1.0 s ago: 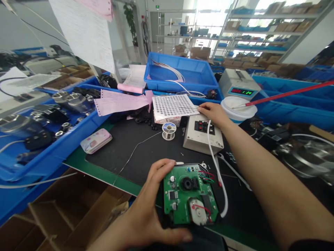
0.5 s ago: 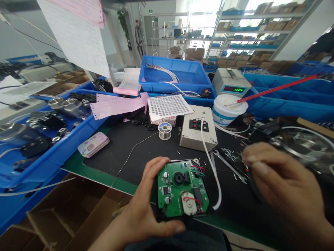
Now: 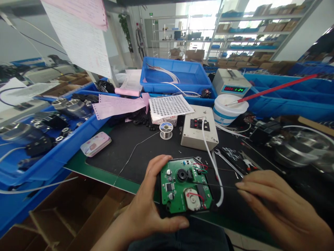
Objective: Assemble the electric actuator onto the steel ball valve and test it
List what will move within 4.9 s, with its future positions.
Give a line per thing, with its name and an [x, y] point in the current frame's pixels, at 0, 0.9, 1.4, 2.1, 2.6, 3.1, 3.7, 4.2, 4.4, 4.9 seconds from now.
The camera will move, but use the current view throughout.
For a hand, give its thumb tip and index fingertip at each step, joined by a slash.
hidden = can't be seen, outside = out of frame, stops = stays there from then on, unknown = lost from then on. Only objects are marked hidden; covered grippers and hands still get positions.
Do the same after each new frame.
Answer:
electric actuator with green circuit board on steel ball valve: [184, 187] [187, 187] [187, 189] [190, 198] [190, 198] [189, 197] [187, 195] [188, 195] [188, 194] [192, 194]
thin black hex key: [222, 185] [222, 186] [218, 179] [222, 184] [228, 181] [224, 179] [221, 175] stops
left hand: [184, 228]/[166, 160] [186, 224]/[168, 159] [188, 224]/[169, 161] [189, 229]/[170, 164] [190, 230]/[172, 164] [190, 230]/[172, 164] [189, 228]/[171, 163] [190, 229]/[171, 163] [189, 228]/[171, 163] [189, 224]/[174, 165]
right hand: [244, 193]/[237, 189] [247, 197]/[240, 190] [228, 184]/[227, 183] [234, 210]/[231, 200] [239, 210]/[240, 207] [236, 188]/[236, 207] [228, 188]/[230, 196] [229, 199]/[234, 199] [230, 197]/[234, 208] [235, 199]/[231, 197]

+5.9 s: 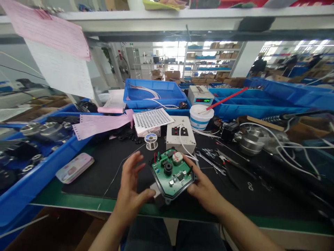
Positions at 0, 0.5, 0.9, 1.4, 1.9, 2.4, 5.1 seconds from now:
electric actuator with green circuit board on steel ball valve: [171, 176] [164, 163] [159, 159] [165, 156] [157, 156] [151, 152] hidden
left hand: [157, 194]/[142, 156] [155, 182]/[157, 145] [152, 174]/[151, 142] [160, 145]/[159, 136] [147, 145]/[149, 140] [140, 139]/[146, 138] unknown
right hand: [187, 187]/[177, 154] [181, 130]/[188, 139] [171, 117]/[174, 113] [175, 115]/[175, 120] stops

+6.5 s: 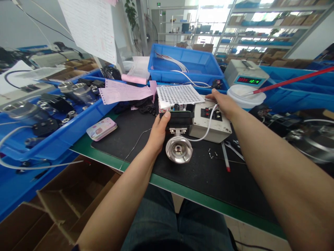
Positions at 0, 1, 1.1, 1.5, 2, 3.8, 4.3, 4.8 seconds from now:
electric actuator with green circuit board on steel ball valve: [179, 129] [178, 129] [178, 129] [179, 129] [178, 129] [178, 133] [187, 138] [184, 141]
left hand: [168, 113]/[172, 108] [167, 113]/[172, 109] [167, 113]/[172, 109] [168, 112]/[172, 108] [167, 113]/[171, 109] [170, 121]/[163, 108] [176, 160]/[171, 113] [186, 188]/[159, 122]
right hand: [212, 89]/[205, 98] [213, 88]/[206, 96] [213, 88]/[205, 96] [213, 88]/[205, 96] [213, 88]/[205, 97] [229, 87]/[226, 83] [219, 139]/[202, 121] [222, 182]/[209, 150]

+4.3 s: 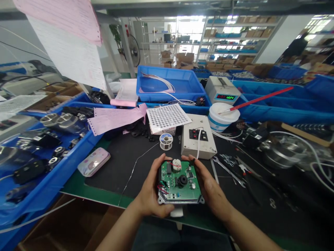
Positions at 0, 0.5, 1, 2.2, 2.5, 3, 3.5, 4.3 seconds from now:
electric actuator with green circuit board on steel ball valve: [179, 183] [177, 183] [179, 189] [198, 175] [198, 174] [190, 171] [183, 168] [172, 162]
left hand: [172, 211]/[163, 157] [183, 236]/[154, 164] unknown
right hand: [204, 181]/[190, 160] [210, 224]/[198, 191] [181, 250]/[200, 178] [205, 172]/[198, 147] [202, 171]/[197, 147] [192, 161]/[190, 145] [184, 159]/[185, 143] [176, 150]/[176, 140]

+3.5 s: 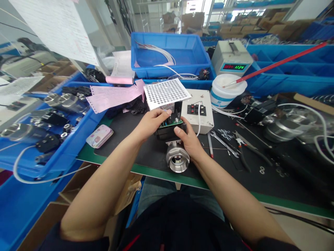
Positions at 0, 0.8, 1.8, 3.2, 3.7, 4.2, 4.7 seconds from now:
electric actuator with green circuit board on steel ball valve: [174, 137] [165, 133] [167, 135] stops
left hand: [173, 111]/[170, 119] [166, 110]/[162, 115] [167, 112]/[163, 117] [168, 113]/[164, 117] [167, 114]/[163, 118] [165, 109]/[163, 117] [168, 112]/[164, 118]
right hand: [175, 128]/[180, 116] [168, 120]/[171, 114] [170, 123]/[172, 115] [172, 125]/[173, 116] stops

